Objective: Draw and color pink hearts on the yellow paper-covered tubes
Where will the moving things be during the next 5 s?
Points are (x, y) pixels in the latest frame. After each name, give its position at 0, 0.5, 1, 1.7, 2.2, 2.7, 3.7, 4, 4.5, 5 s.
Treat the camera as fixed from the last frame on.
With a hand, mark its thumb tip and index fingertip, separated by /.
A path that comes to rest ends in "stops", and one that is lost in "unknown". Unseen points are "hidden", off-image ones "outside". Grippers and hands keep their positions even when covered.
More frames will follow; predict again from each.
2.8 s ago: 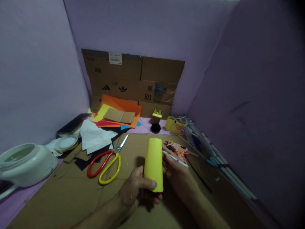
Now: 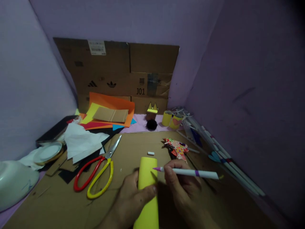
white marker with pink tip: (186, 172) (182, 175) (181, 175) (181, 175) (183, 172) (184, 169) (184, 170) (186, 170) (186, 172) (174, 170)
right hand: (166, 167)/(164, 175) (163, 171)/(160, 173) (162, 171)/(159, 173) (162, 170)/(160, 176) (165, 168)/(163, 174) (166, 164)/(164, 168) (165, 164)/(164, 169) (166, 164)/(164, 169) (165, 168)/(163, 173) (156, 168)/(158, 156)

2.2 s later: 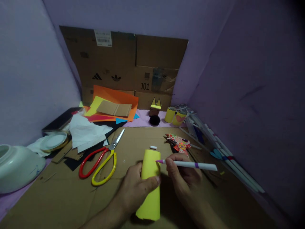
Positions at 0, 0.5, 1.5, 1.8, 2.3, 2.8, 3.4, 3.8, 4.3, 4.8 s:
white marker with pink tip: (187, 164) (188, 161) (188, 162) (190, 163) (190, 165) (178, 162) (190, 169) (187, 169) stops
left hand: (160, 178)/(156, 172) (162, 179)/(157, 173) (161, 179)/(156, 174) (161, 179)/(156, 174) (161, 178)/(156, 174) (163, 178)/(160, 167) stops
right hand: (169, 160)/(166, 166) (169, 156)/(167, 160) (169, 156)/(167, 161) (170, 157)/(168, 161) (169, 160)/(167, 165) (160, 159)/(162, 148) (173, 161)/(166, 162) (170, 162)/(163, 160) (168, 162)/(163, 164) (168, 162)/(162, 163)

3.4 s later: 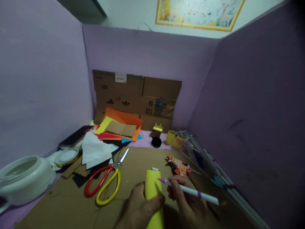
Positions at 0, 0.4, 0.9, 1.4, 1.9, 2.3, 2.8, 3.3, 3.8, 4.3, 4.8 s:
yellow paper-covered tube: (154, 202) (155, 205) (154, 203) (155, 202) (155, 202) (155, 202) (155, 205) (155, 205) (156, 208) stops

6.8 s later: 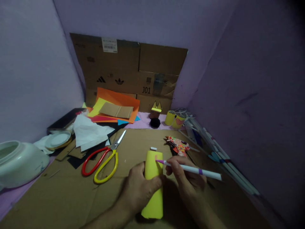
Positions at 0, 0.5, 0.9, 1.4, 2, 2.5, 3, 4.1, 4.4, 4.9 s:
right hand: (172, 161)/(168, 168) (173, 159)/(168, 164) (173, 160)/(168, 164) (178, 157)/(172, 163) (172, 160)/(168, 161) (172, 159)/(168, 162) (171, 160)/(167, 165) (171, 160)/(167, 166) (173, 159)/(168, 161) (173, 158)/(168, 165)

